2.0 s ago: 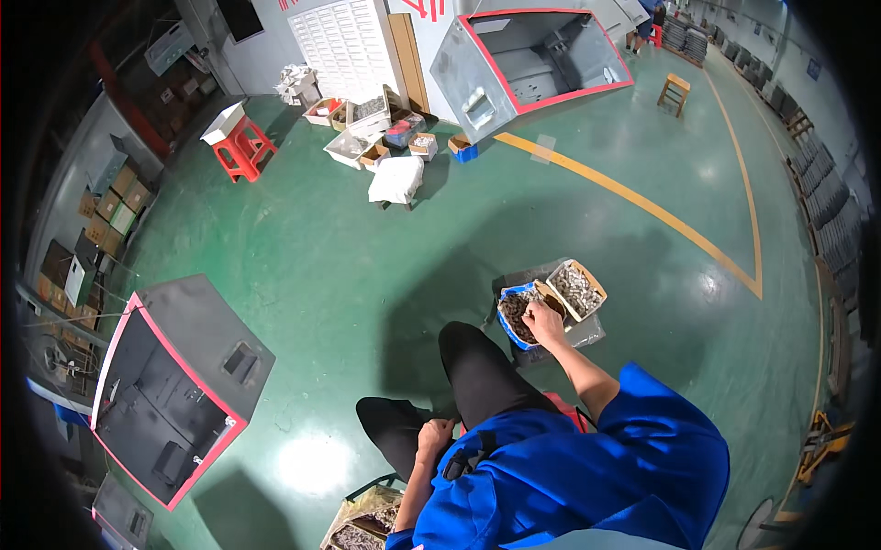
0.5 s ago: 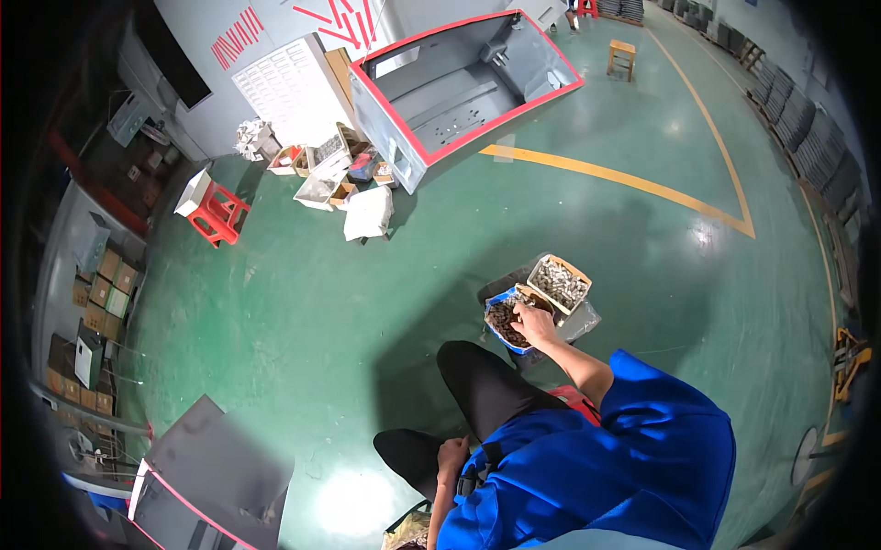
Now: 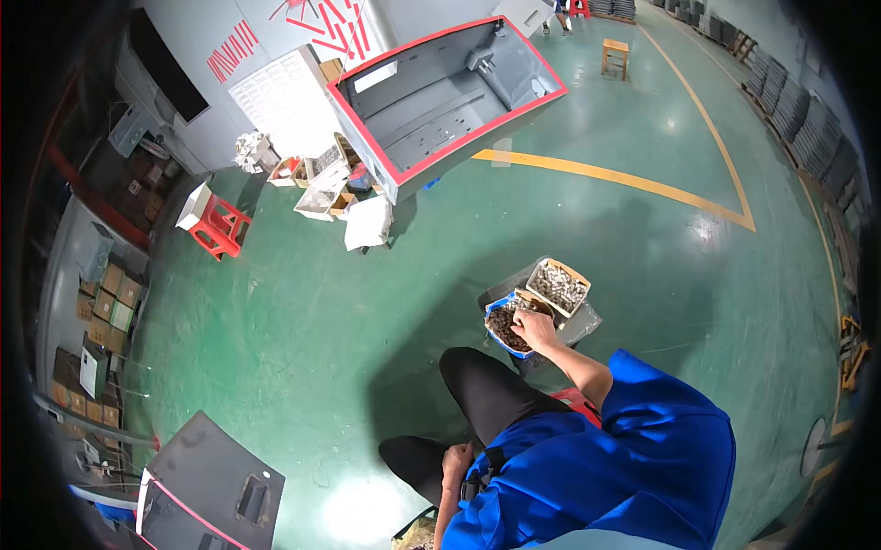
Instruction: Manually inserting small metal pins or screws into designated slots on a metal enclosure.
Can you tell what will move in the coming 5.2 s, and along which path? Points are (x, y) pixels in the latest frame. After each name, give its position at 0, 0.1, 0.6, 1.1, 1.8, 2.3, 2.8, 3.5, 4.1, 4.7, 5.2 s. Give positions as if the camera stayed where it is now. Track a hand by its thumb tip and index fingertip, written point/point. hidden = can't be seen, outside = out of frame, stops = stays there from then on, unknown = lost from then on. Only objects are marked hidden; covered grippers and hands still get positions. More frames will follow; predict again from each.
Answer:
right hand: (512, 327)/(519, 322) (513, 328)/(519, 322) (514, 335)/(517, 322) (512, 328)/(518, 323) (513, 327)/(517, 324) (512, 324)/(518, 323) (513, 326)/(519, 323) (511, 326)/(519, 324) (515, 326)/(521, 324) (521, 327)/(524, 322) (529, 316)/(531, 316)

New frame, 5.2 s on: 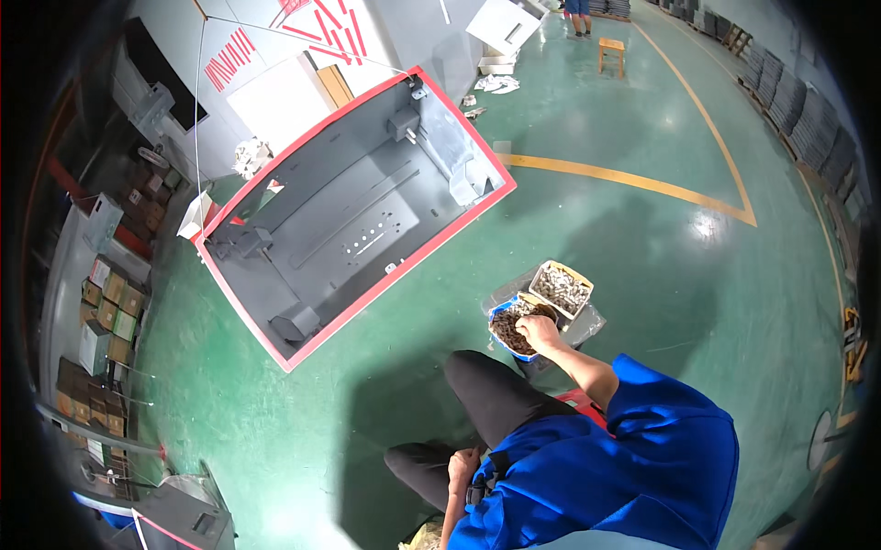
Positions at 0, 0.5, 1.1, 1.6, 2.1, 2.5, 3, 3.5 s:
gray metal enclosure with red rim: (351, 217) (351, 217) (351, 217) (351, 217) (351, 217) (351, 217) (351, 217) (304, 278)
left hand: (478, 446)/(476, 456) (483, 437)/(481, 448) (494, 421)/(488, 429) (495, 410)/(495, 421) (485, 414)/(490, 429) (421, 382)/(436, 397) (370, 343)/(394, 360) (357, 349)/(379, 375)
right hand: (518, 328)/(520, 328) (525, 315)/(526, 313) (529, 298)/(532, 297) (537, 283)/(537, 281) (532, 298)/(535, 296) (527, 309)/(530, 306) (522, 316)/(524, 315) (517, 308)/(521, 310)

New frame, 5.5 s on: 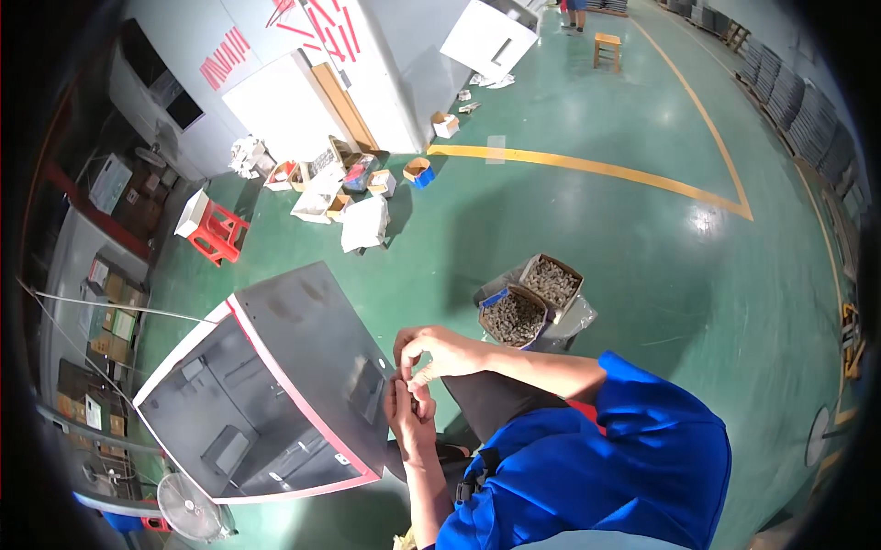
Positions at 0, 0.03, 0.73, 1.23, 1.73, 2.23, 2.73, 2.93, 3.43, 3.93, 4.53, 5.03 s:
gray metal enclosure with red rim: (268, 388) (269, 390) (240, 459) (229, 472) (238, 478) (242, 493) (246, 493) (240, 489) (240, 497) (228, 516) stops
handful of small gray pins: (412, 400) (410, 402) (354, 456) (329, 480) (318, 492) (320, 491) (335, 495) (328, 496) (319, 512) (326, 526) (340, 549) (337, 548)
left hand: (395, 382)/(407, 373) (392, 384)/(403, 376) (338, 446)/(335, 431) (307, 472)/(309, 460) (295, 488)/(303, 480) (299, 487)/(308, 478) (313, 490)/(314, 478) (307, 493)/(307, 482) (302, 514)/(295, 501) (310, 527)/(302, 514) outside/(313, 544) outside/(312, 544)
right hand: (413, 389)/(409, 378) (409, 391)/(406, 381) (244, 394)/(242, 387) (218, 397)/(222, 387) (264, 459)/(268, 447) (302, 480)/(293, 478) (210, 407)/(206, 401) (201, 413)/(197, 406) (191, 429)/(182, 424) (184, 447)/(177, 442) (181, 482)/(176, 479) (175, 496)/(176, 483)

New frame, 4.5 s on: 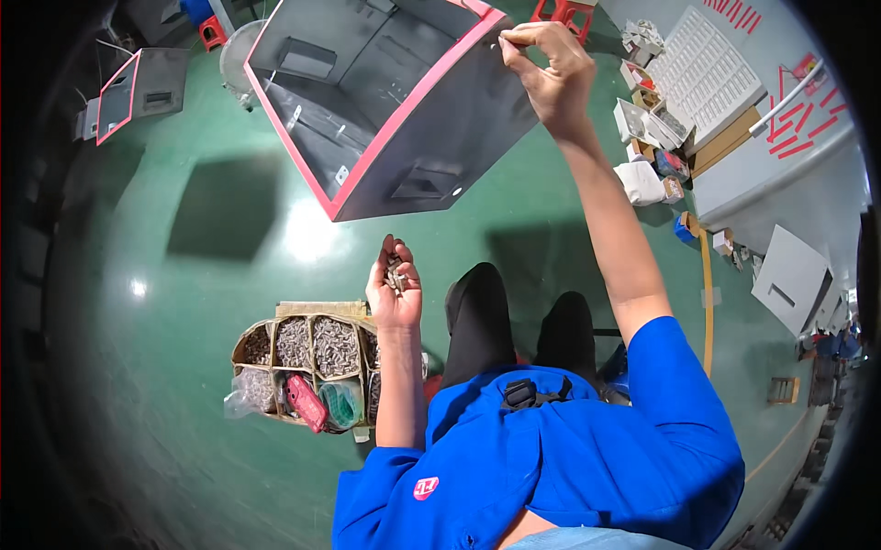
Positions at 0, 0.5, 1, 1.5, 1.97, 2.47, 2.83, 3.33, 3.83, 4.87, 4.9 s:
handful of small gray pins: (396, 276) (401, 274) (419, 272) (574, 334) (644, 362) hidden hidden hidden hidden hidden hidden
left hand: (378, 254)/(387, 237) (382, 256)/(392, 238) (394, 250)/(414, 233) (579, 310)/(587, 295) (605, 303)/(607, 290) (412, 318)/(415, 313) (331, 363)/(331, 356) (338, 333)/(326, 337) (283, 364)/(290, 363) (442, 183)/(422, 203) (444, 182)/(422, 201)
right hand: (506, 43)/(511, 35) (484, 28)/(501, 34) (490, 222)/(465, 231) (541, 296)/(535, 296) (657, 351)/(651, 342) (644, 350)/(645, 347) (648, 350)/(651, 349) (642, 369)/(649, 370) (649, 332)/(654, 328) (623, 306)/(618, 310) (632, 322)/(627, 327)

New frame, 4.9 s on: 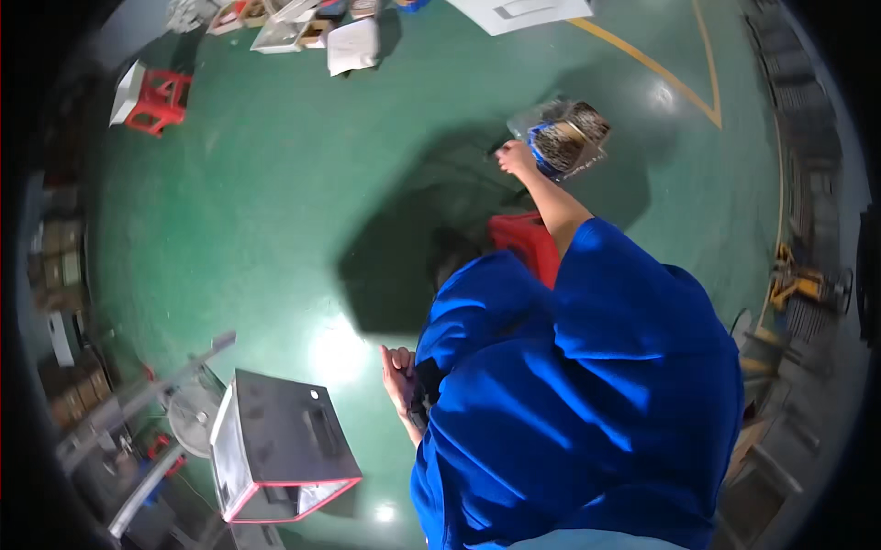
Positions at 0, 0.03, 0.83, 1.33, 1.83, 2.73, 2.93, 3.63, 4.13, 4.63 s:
handful of small white pins: hidden hidden hidden hidden (390, 312) (343, 481) (332, 497) (351, 514) (346, 515) (341, 516)
left hand: (381, 344)/(398, 363) (382, 345)/(398, 365) (431, 271)/(436, 296) (416, 261)/(427, 287) (364, 315)/(397, 313) (330, 486)/(343, 482) (320, 502)/(332, 498) (335, 510)/(343, 513) (359, 522)/(354, 520) (332, 514)/(331, 514)
right hand: (497, 153)/(499, 158) (514, 146)/(517, 151) (598, 135)/(598, 136) (598, 122)/(597, 125) (372, 299)/(376, 298) (238, 470)/(236, 467) (241, 473)/(240, 471) (311, 535)/(304, 530) (367, 536)/(364, 536) (320, 518)/(318, 515)

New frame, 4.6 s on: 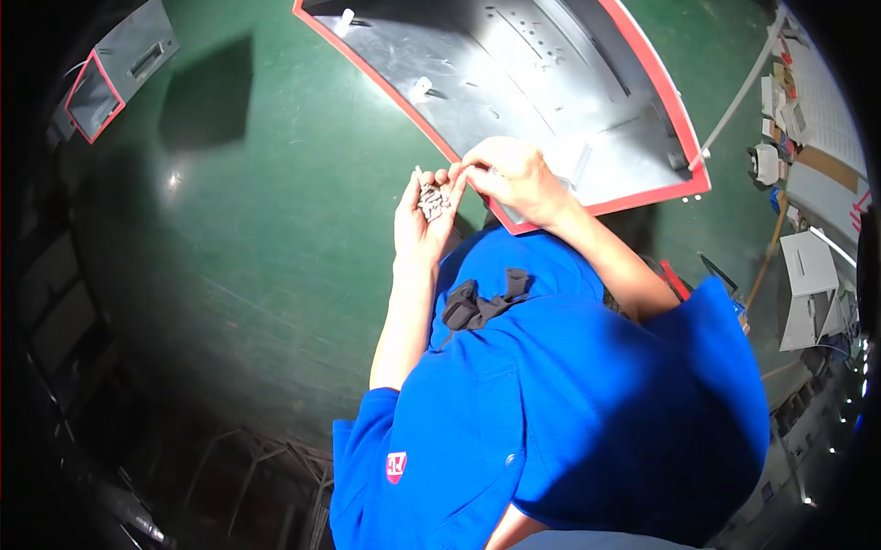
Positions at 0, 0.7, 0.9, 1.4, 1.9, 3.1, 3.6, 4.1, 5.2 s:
gray metal enclosure with red rim: (530, 96) (524, 73) (511, 64) (491, 64) (476, 88) (453, 134) (453, 130) (441, 127) (477, 93)
handful of small white pins: (432, 201) (418, 160) (415, 162) (419, 175) (425, 199) (426, 219) (440, 214) (425, 213) (418, 219)
left hand: (413, 172)/(427, 176) (416, 126)/(424, 143) (417, 128)/(422, 144) (422, 144)/(427, 162) (425, 166)/(434, 185) (421, 190)/(434, 198) (432, 184)/(442, 196) (413, 185)/(422, 195) (397, 197)/(407, 203)
right hand: (472, 176)/(471, 167) (439, 90)/(441, 83) (432, 92)/(432, 86) (425, 115)/(424, 110) (426, 134)/(425, 129) (430, 235)/(432, 225) (566, 192)/(571, 184) (572, 174)/(581, 167) (579, 154)/(582, 151)

